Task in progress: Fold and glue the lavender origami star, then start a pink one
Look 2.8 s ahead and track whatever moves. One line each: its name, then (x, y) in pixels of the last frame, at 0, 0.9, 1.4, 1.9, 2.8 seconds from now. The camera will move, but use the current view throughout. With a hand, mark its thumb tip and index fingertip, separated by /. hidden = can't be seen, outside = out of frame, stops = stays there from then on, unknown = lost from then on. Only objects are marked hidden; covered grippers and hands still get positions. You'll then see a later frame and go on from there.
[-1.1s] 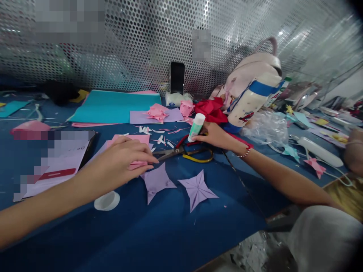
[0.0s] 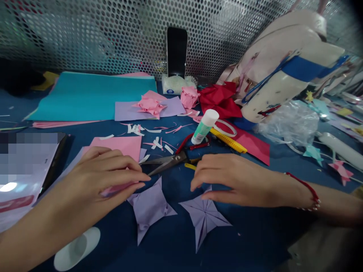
lavender four-point origami star: (205, 215) (159, 224) (148, 209) (154, 209) (148, 209)
left hand: (141, 179)/(149, 182) (134, 182)/(146, 170) (138, 192)/(152, 170) (144, 190)/(156, 168) (123, 184)/(142, 176)
right hand: (198, 198)/(195, 194) (183, 215)/(180, 214) (171, 213)/(165, 206) (171, 203)/(166, 202) (161, 209)/(162, 203)

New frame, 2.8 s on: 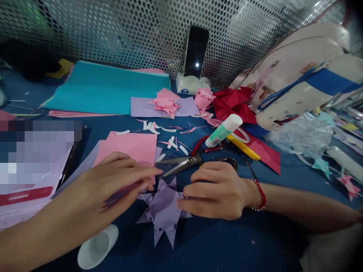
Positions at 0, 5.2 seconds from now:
left hand: (143, 181)/(163, 175) (148, 247)/(163, 229)
right hand: (180, 210)/(180, 204) (166, 226)/(160, 221)

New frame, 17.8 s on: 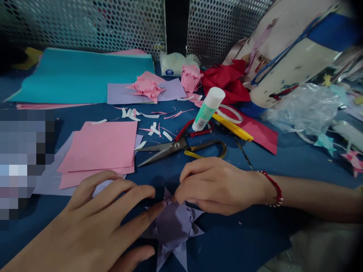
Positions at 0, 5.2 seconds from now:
right hand: (187, 197)/(179, 207) (192, 208)/(179, 208)

